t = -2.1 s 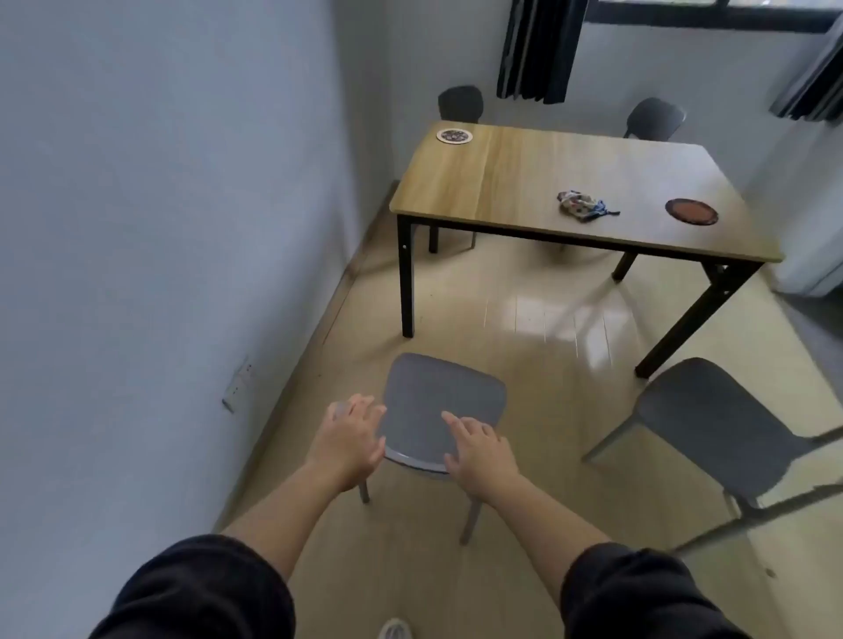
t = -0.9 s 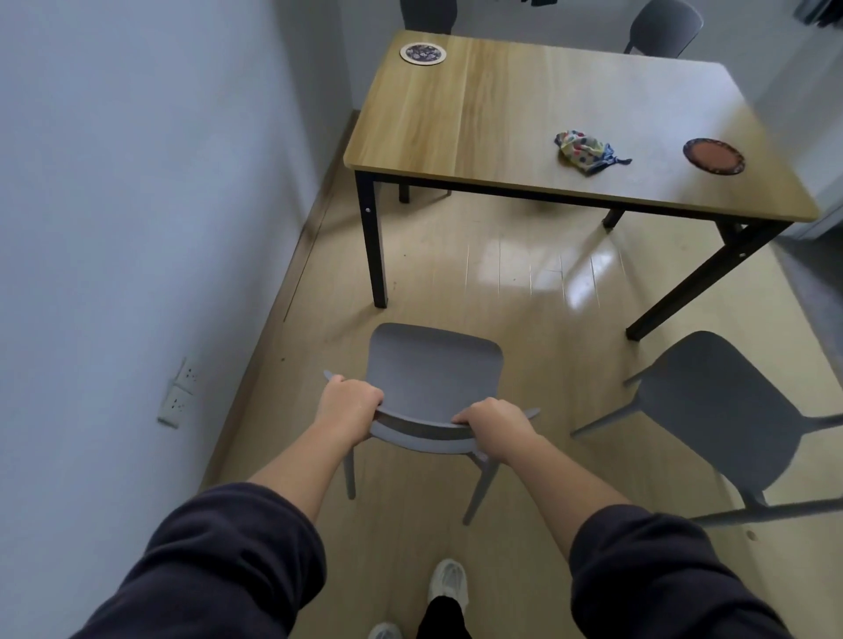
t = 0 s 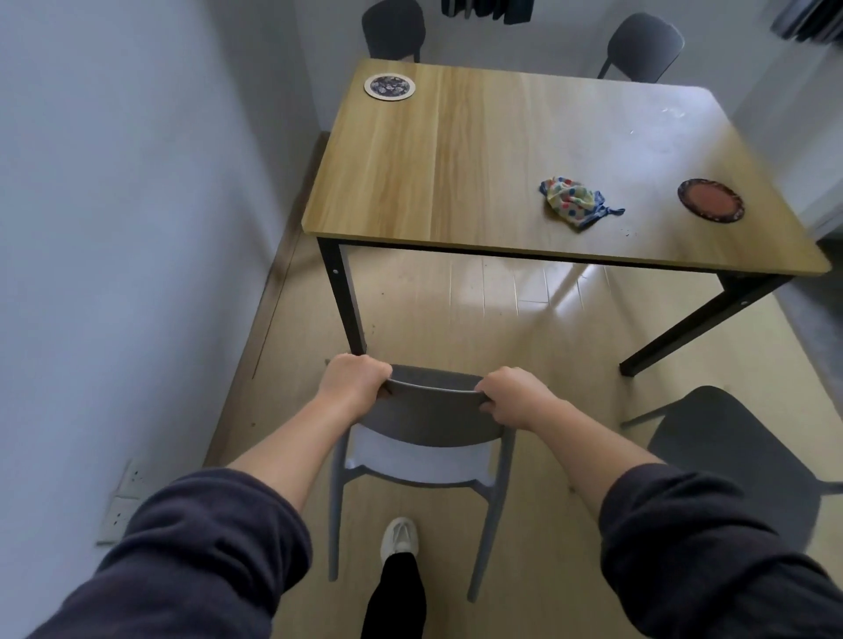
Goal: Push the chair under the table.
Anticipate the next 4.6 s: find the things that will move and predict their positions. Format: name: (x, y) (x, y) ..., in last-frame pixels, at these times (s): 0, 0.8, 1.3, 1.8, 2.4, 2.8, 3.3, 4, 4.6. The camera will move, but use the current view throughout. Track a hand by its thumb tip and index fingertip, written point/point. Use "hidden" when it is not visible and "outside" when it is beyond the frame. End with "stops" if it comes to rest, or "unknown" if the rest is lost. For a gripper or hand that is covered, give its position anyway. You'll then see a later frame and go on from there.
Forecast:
gray plastic chair: (424, 435) (428, 372) (424, 419) (421, 448) (422, 441) (426, 404) (428, 350) (435, 292) (427, 306)
left hand: (380, 382)/(378, 387) (370, 356)/(372, 359) (356, 471)/(365, 461) (325, 525)/(340, 479) (335, 489)/(346, 497) (367, 421)/(379, 424) (399, 318)/(403, 320) (410, 277)/(412, 278) (398, 310)/(400, 308)
right hand: (485, 402)/(482, 408) (487, 372)/(469, 374) (473, 488)/(459, 480) (472, 542)/(454, 525) (500, 534)/(522, 488) (468, 433)/(465, 431) (481, 330)/(475, 331) (483, 284)/(483, 287) (468, 315)/(468, 313)

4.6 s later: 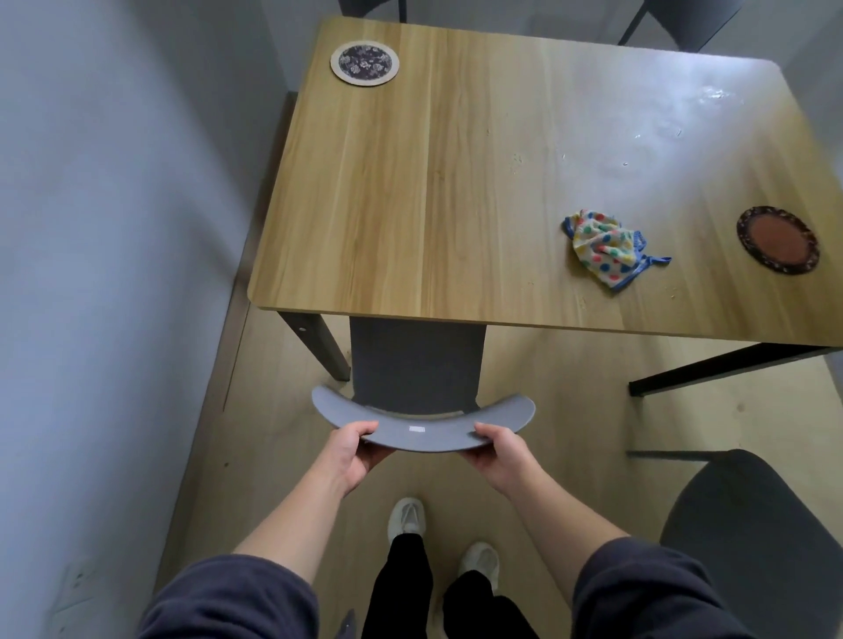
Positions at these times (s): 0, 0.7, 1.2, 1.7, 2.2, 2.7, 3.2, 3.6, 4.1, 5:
gray plastic chair: (416, 385) (416, 362) (410, 353) (408, 352) (405, 351) (405, 351) (405, 336) stops
gray plastic chair: (764, 540) (764, 540) (764, 540) (764, 540) (764, 540) (764, 540) (764, 540) (764, 540) (764, 540) (720, 538)
left hand: (378, 430)/(381, 420) (375, 384)/(375, 371) (372, 355)/(371, 345) (368, 348)/(368, 342) (365, 344)/(365, 337) (366, 344)/(365, 339) (455, 384)/(452, 387) (707, 500)/(716, 497) outside outside
right hand: (469, 431)/(469, 426) (465, 388)/(466, 381) (455, 357)/(457, 352) (451, 351)/(453, 348) (448, 348)/(448, 347) (448, 350)/(450, 349) (549, 384)/(537, 376) (824, 488)/(795, 472) outside outside

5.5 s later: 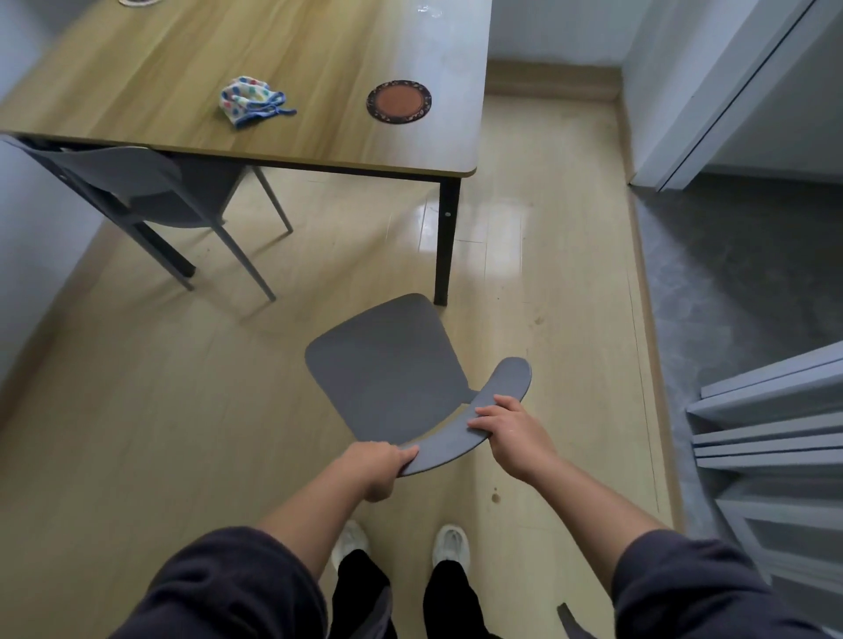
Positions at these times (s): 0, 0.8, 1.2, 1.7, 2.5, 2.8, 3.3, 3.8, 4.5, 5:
gray plastic chair: (408, 385) (351, 374) (344, 369) (341, 332) (335, 277) (326, 245) (320, 225) (313, 206) (314, 182) (308, 167)
left hand: (379, 466)/(417, 441) (225, 426)/(252, 408) (206, 402)/(223, 400) (243, 330)/(246, 331) (261, 221)/(274, 226) (257, 189)/(269, 195) (259, 215)/(264, 205) (261, 200)/(258, 191) (276, 177)/(273, 171) (274, 175)/(276, 175)
right hand: (496, 427)/(466, 418) (334, 430)/(321, 423) (369, 413)/(393, 410) (354, 336)/(353, 337) (357, 220)/(354, 220) (344, 193)/(345, 196) (336, 220)/(340, 226) (340, 202)/(348, 203) (353, 184)/(365, 191) (353, 180)/(356, 184)

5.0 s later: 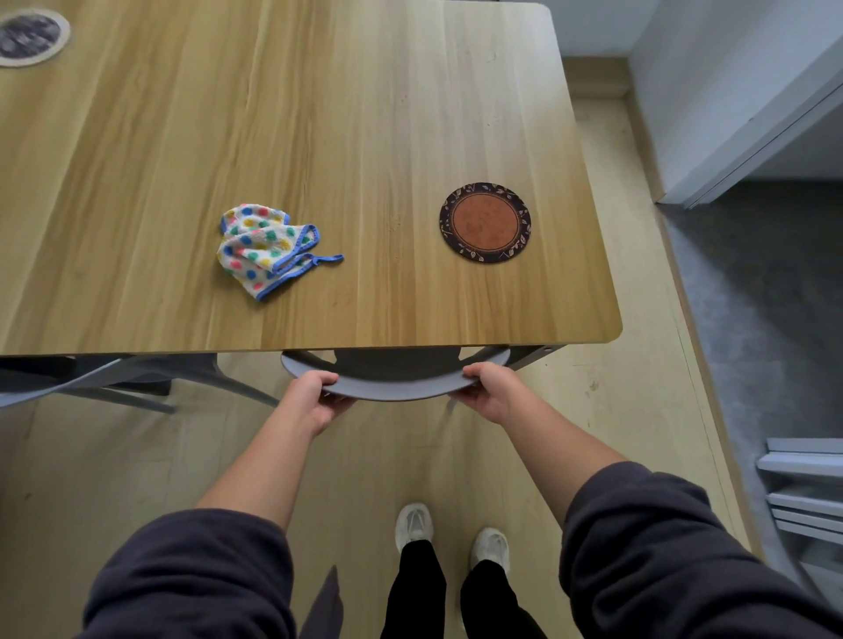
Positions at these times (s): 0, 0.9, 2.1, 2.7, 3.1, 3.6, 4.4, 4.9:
gray plastic chair: (398, 373) (518, 369) hidden hidden hidden hidden hidden hidden
left hand: (340, 380)/(340, 376) (642, 295)/(646, 295) outside outside outside outside outside outside
right hand: (461, 376)/(459, 372) (793, 280)/(775, 269) outside outside outside outside outside outside

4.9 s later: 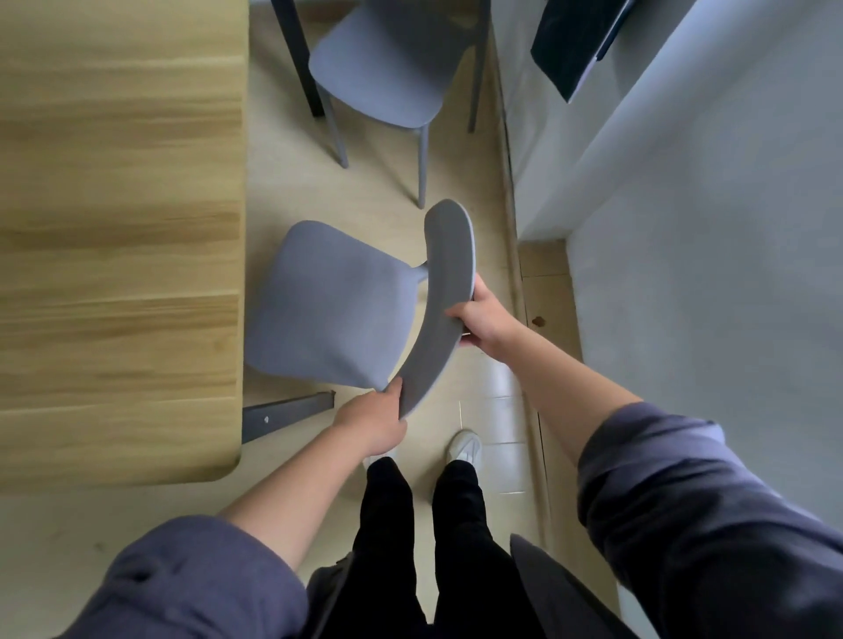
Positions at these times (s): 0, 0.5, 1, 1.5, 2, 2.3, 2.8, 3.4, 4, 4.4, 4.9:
gray plastic chair: (369, 310) (351, 293) (323, 283) (323, 271) (321, 276) (313, 275) (318, 266) (307, 266) (275, 298) stops
gray plastic chair: (398, 55) (398, 55) (398, 55) (398, 55) (398, 55) (398, 55) (398, 55) (398, 55) (398, 55) (398, 55) (416, 55)
left hand: (391, 413)/(398, 381) (364, 393)/(363, 349) (308, 375)/(312, 356) (283, 367)/(284, 349) (263, 371)/(270, 357) (262, 357)/(256, 355) (270, 342)/(269, 334) (297, 315)/(278, 287) (368, 112)/(349, 85) outside/(379, 0) outside
right hand: (452, 317)/(440, 275) (416, 282)/(399, 244) (342, 264)/(323, 226) (315, 260)/(296, 221) (301, 273)/(284, 231) (284, 271)/(268, 232) (287, 266)/(273, 232) (274, 251)/(286, 231) (419, 48)/(407, 54) outside outside

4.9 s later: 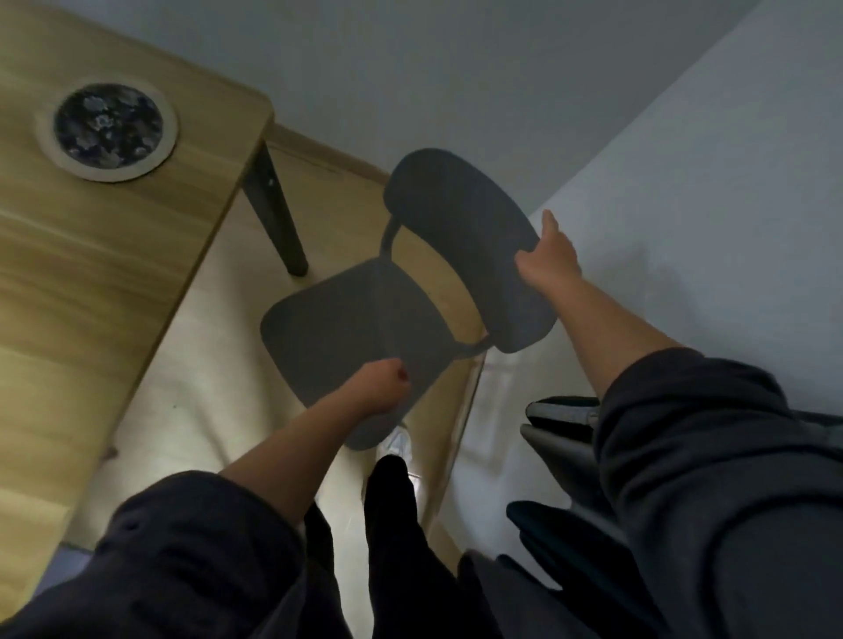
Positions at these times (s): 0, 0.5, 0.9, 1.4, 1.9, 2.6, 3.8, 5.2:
gray plastic chair: (402, 310) (387, 324) (381, 328) (353, 326) (333, 338) (313, 330) (294, 335) (295, 301)
left hand: (403, 377)/(400, 376) (455, 320)/(453, 338) (470, 317)/(468, 351) (412, 352)/(424, 375) (364, 391)/(370, 413) (307, 386)/(312, 410) (258, 465)/(258, 396) (150, 454)/(172, 390)
right hand: (518, 254)/(543, 217) (484, 258)/(492, 281) (463, 268)/(469, 278) (423, 270)/(420, 259) (356, 309)/(362, 295) (332, 355)/(332, 334) (281, 366)/(281, 345) (195, 355)/(209, 324)

